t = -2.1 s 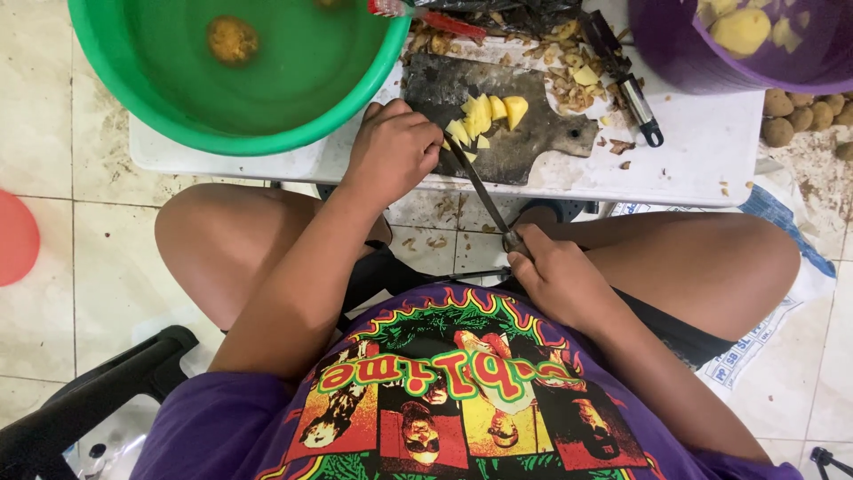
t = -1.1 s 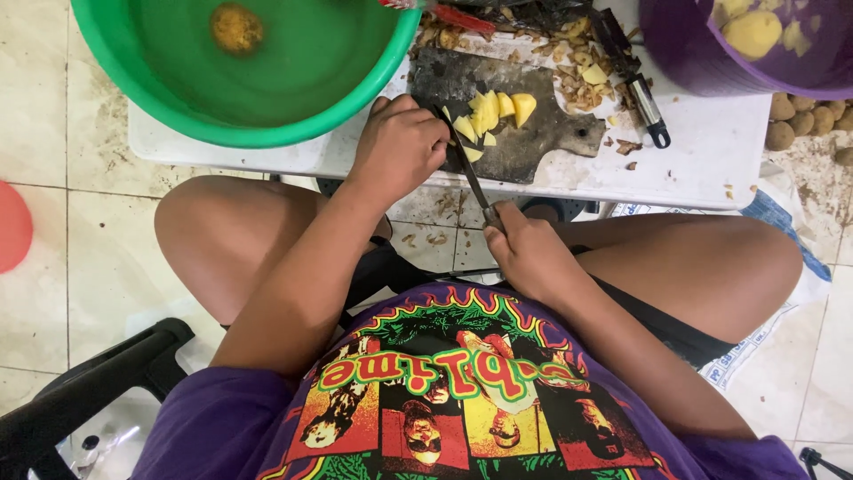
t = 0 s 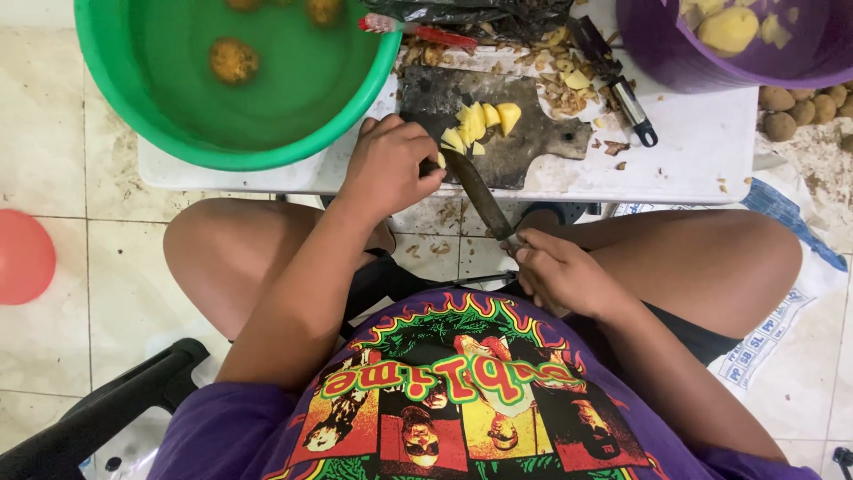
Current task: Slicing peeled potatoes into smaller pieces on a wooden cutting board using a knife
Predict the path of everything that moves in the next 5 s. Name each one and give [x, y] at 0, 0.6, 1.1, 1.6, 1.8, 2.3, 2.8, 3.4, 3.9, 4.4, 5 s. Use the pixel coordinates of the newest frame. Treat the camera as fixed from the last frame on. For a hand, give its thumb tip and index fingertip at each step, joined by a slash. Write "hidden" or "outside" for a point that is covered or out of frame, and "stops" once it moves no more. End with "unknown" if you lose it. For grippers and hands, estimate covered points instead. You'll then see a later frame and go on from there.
kitchen knife: [490, 213] [514, 186] [527, 179] [511, 172] [512, 172] [516, 172] [512, 179] [485, 207] [483, 202] [505, 175] [485, 188]
peeled potato wedge: [476, 120] [476, 120] [476, 120] [476, 120] [476, 120] [476, 120] [476, 120] [476, 118] [499, 94] [448, 137] [447, 138]
pile of thin potato slices: [456, 139] [456, 139] [456, 139] [456, 146] [465, 149] [457, 147] [461, 150] [461, 150] [461, 150] [481, 129] [483, 123]
left hand: [437, 166]/[432, 160] [435, 163]/[435, 157] [439, 145]/[441, 129] [464, 163]/[465, 146] [470, 170]/[473, 144] [443, 160]/[441, 137] [440, 161]/[444, 145] [484, 122]/[494, 96] [491, 109]/[491, 85] [441, 151]/[443, 131] [442, 143]/[440, 143]
right hand: [520, 258]/[506, 248] [539, 243]/[524, 235] [538, 230]/[548, 205] [535, 227]/[544, 196] [536, 223]/[543, 193] [533, 228]/[537, 203] [525, 231]/[534, 206] [513, 250]/[513, 224] [508, 246]/[514, 224] [525, 226]/[529, 204] [507, 241]/[507, 213]

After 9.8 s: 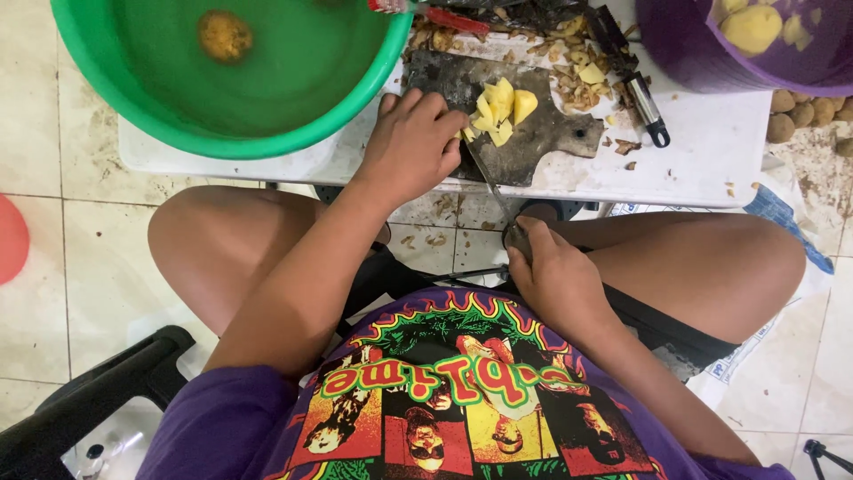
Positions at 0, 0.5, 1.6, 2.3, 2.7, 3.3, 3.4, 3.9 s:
left hand: [449, 141]/[460, 126] [449, 145]/[467, 120] [451, 145]/[448, 111] [450, 145]/[447, 117] [450, 145]/[447, 118] [449, 140]/[457, 122] [448, 140]/[457, 125] [447, 140]/[443, 137]

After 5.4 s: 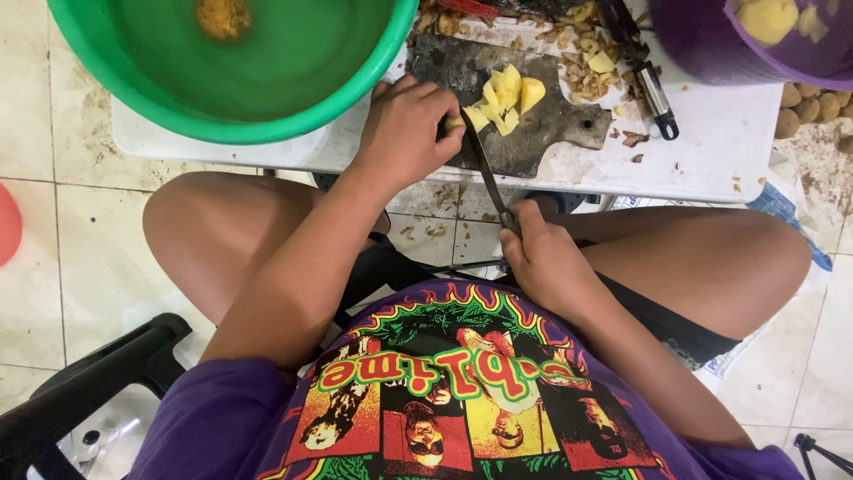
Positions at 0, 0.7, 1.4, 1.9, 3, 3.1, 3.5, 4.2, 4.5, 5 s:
kitchen knife: [490, 184] [496, 190] [495, 188] [490, 189] [495, 192] [495, 190] [490, 192] [499, 194] stops
right hand: [504, 234]/[511, 217] [515, 250]/[524, 232] [514, 247]/[521, 228] [500, 234]/[508, 215] [516, 251]/[523, 234] [515, 252]/[522, 235] [502, 237]/[511, 221] [521, 254]/[528, 241] [528, 260]/[531, 242] [522, 254]/[524, 232]

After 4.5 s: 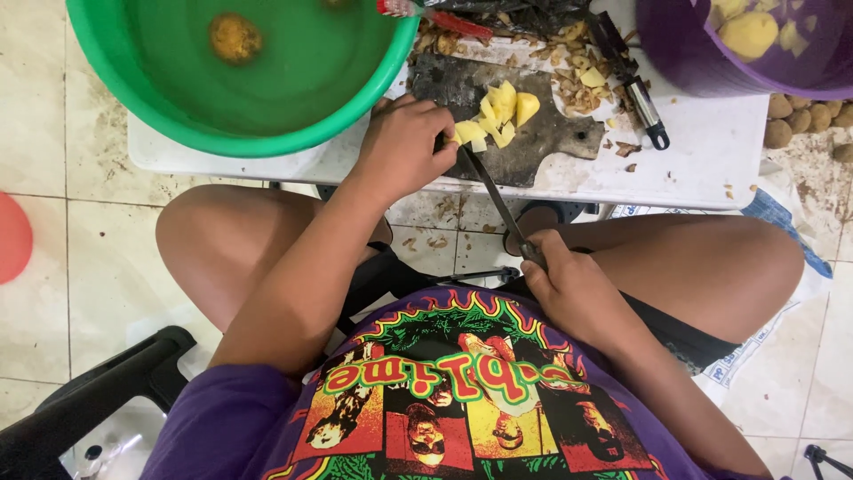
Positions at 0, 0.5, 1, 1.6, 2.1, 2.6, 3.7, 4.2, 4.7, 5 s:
kitchen knife: [500, 205] [497, 203] [493, 200] [487, 194] [493, 201] [491, 199] [492, 197] [493, 200] [484, 196] [486, 198]
left hand: [453, 142]/[445, 142] [452, 141]/[445, 142] [450, 142]/[447, 140] [455, 148]/[457, 127] [454, 151]/[454, 135] [452, 151]/[454, 131] [450, 141]/[444, 142] [451, 141]/[444, 142] [452, 149]/[451, 126] [453, 149]/[458, 134]
right hand: [527, 265]/[530, 248] [521, 259]/[523, 238] [509, 250]/[515, 231] [500, 238]/[506, 219] [513, 257]/[519, 238] [506, 245]/[513, 227] [513, 244]/[515, 226] [513, 248]/[516, 230] [495, 235]/[500, 219] [494, 238]/[501, 221]

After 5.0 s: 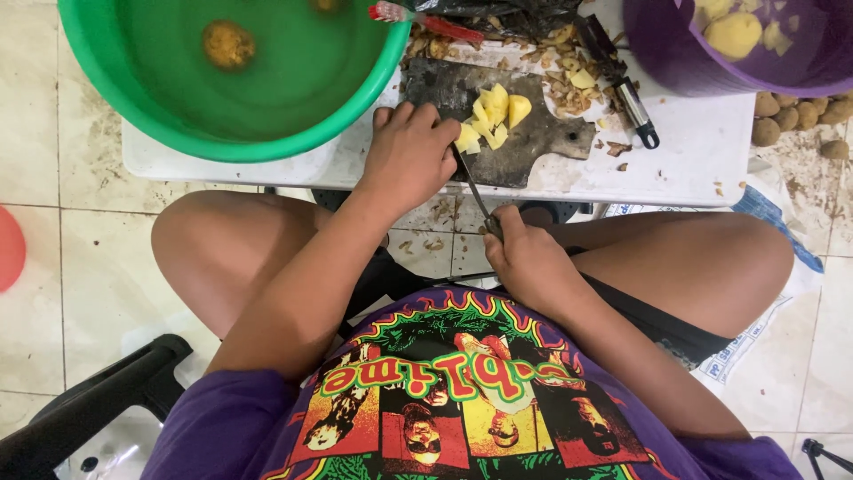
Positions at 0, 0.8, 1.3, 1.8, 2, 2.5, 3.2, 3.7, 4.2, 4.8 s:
left hand: [446, 152]/[450, 137] [441, 149]/[436, 150] [442, 149]/[437, 150] [441, 150]/[437, 148] [444, 157]/[445, 131] [445, 158]/[448, 137] [442, 156]/[439, 131] stops
right hand: [488, 239]/[495, 222] [513, 257]/[516, 238] [510, 255]/[514, 236] [494, 241]/[498, 222] [493, 239]/[498, 222] [495, 244]/[501, 226] [516, 261]/[519, 242] [516, 260]/[519, 242] [510, 258]/[514, 238] [494, 246]/[500, 230]

